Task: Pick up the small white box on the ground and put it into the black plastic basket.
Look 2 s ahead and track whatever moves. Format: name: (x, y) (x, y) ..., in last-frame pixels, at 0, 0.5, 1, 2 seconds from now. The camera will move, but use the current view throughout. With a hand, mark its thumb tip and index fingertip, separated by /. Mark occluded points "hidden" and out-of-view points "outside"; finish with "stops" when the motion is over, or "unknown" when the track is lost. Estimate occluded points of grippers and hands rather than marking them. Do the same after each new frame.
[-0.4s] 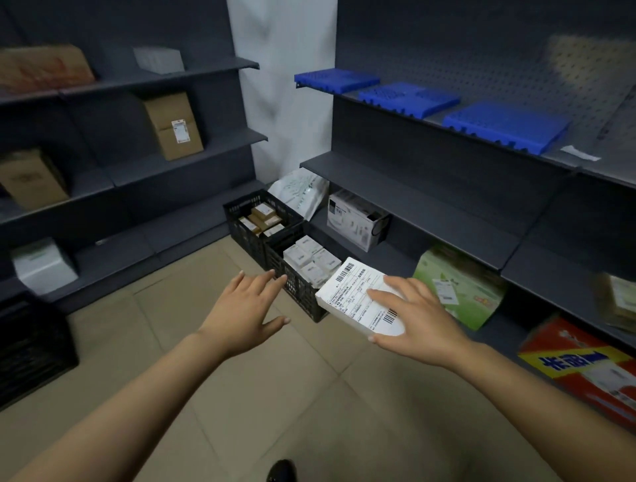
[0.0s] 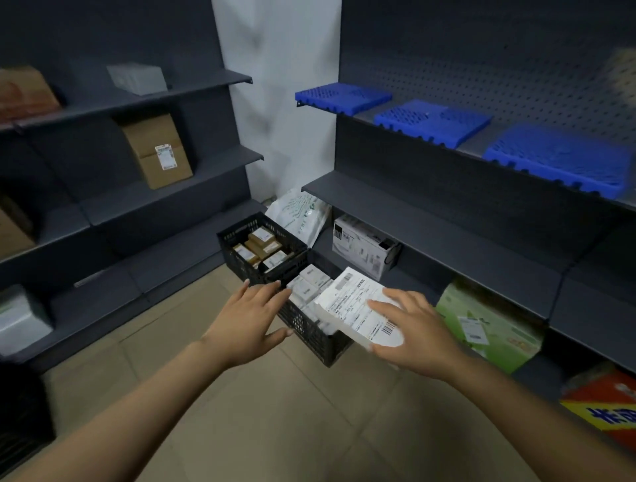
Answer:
small white box with shipping label: (359, 309) (340, 205) (319, 213) (316, 305)
left hand: (291, 331)/(283, 297) (304, 205)/(300, 193) (282, 194)/(284, 191) (298, 280)/(301, 272)
right hand: (366, 345)/(367, 297) (344, 221)/(347, 199) (317, 222)/(326, 210) (313, 320)/(318, 306)

